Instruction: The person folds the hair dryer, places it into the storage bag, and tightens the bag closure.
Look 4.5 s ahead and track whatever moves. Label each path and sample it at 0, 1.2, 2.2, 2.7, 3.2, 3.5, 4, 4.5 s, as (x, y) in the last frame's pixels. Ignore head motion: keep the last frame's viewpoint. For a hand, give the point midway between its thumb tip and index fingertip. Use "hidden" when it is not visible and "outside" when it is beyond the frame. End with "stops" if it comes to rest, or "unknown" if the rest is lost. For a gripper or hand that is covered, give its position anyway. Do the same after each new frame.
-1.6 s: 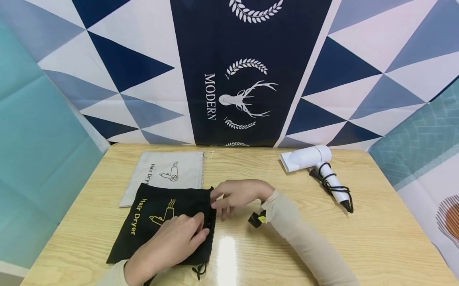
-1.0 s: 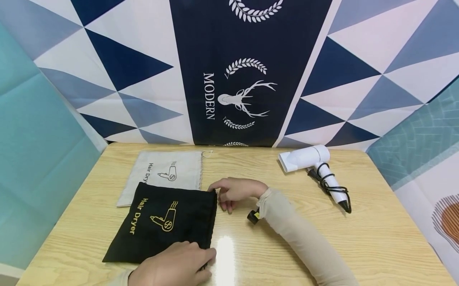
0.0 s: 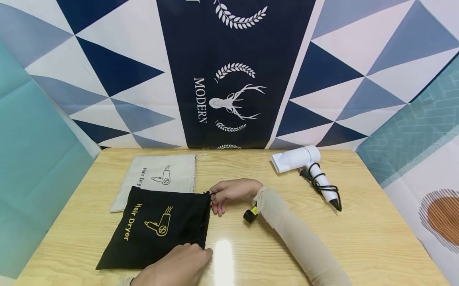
left hand: (214, 273) outside unknown
right hand: (218, 204) (216, 186) (208, 166) (209, 163) (203, 169) (194, 187) (171, 226) (156, 249)

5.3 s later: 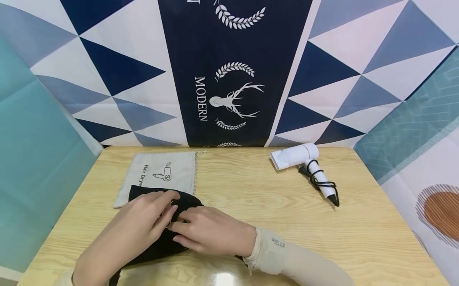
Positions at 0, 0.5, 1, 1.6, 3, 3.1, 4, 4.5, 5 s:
white folding hair dryer: (307, 164) (307, 164) (307, 164) (307, 164) (307, 162) (307, 162) (307, 162) (307, 154) (288, 158)
left hand: (186, 205) (205, 200) (237, 199) (281, 182) (293, 152) (294, 153) (297, 159) (296, 147) (287, 151)
right hand: (182, 235) (218, 221) (259, 197) (308, 169) (329, 170) (327, 173) (330, 176) (334, 162) (322, 164)

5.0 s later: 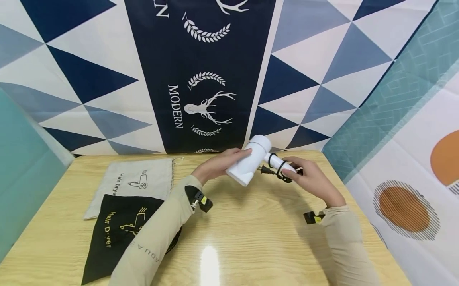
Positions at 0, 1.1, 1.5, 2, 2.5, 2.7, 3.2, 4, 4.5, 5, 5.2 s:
white folding hair dryer: (260, 161) (229, 182) (217, 187) (207, 189) (208, 190) (208, 192) (209, 188) (210, 186) (211, 187) (214, 188) (216, 194)
left hand: (258, 154) (227, 175) (216, 178) (211, 172) (212, 174) (213, 174) (210, 170) (209, 167) (210, 165) (213, 168) (217, 173)
right hand: (290, 165) (260, 180) (252, 186) (246, 186) (244, 186) (244, 186) (243, 182) (240, 176) (241, 176) (241, 178) (239, 181)

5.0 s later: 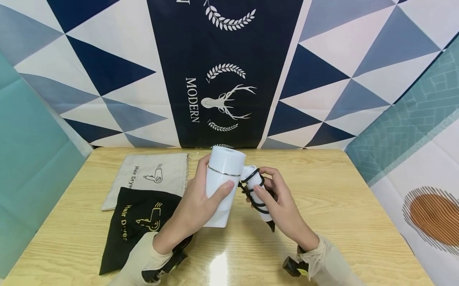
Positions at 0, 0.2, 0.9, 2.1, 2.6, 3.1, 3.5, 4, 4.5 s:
white folding hair dryer: (234, 189) (236, 195) (240, 196) (242, 198) (243, 199) (243, 199) (244, 201) (246, 207) (246, 206)
left hand: (233, 168) (237, 172) (241, 175) (242, 178) (242, 179) (243, 179) (244, 181) (247, 187) (248, 186)
right hand: (262, 179) (260, 182) (263, 184) (266, 185) (267, 185) stops

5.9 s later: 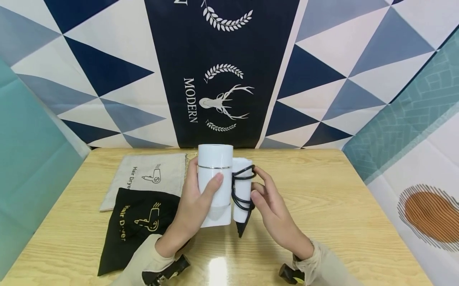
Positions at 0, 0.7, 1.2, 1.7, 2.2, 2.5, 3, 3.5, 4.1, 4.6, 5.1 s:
white folding hair dryer: (225, 187) (222, 178) (239, 191) (244, 200) (244, 205) (245, 206) (245, 207) (243, 207) (242, 206) (237, 200) (223, 193)
left hand: (224, 165) (220, 164) (218, 186) (192, 181) (185, 176) (185, 177) (191, 183) (185, 181) (179, 176) (176, 164) (176, 166)
right hand: (258, 180) (249, 185) (264, 190) (271, 197) (271, 201) (272, 201) (272, 201) (270, 202) (267, 200) (261, 194) (250, 185)

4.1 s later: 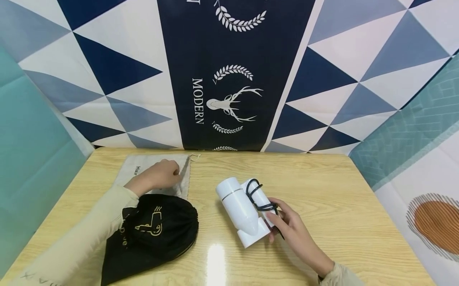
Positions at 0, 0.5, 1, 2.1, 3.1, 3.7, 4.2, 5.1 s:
white folding hair dryer: (247, 211) (243, 204) (229, 196) (204, 185) (193, 180) (192, 181) (188, 183) hidden
light gray drawstring bag: (152, 179) (158, 172) (159, 172) (160, 170) (159, 171) (162, 171) (162, 170) (165, 168)
left hand: (183, 178) (182, 165) (181, 167) (184, 169) (188, 170) (193, 171) (193, 171) (198, 174)
right hand: (274, 205) (268, 199) (256, 189) (228, 176) (211, 168) (206, 168) (200, 169) (190, 165)

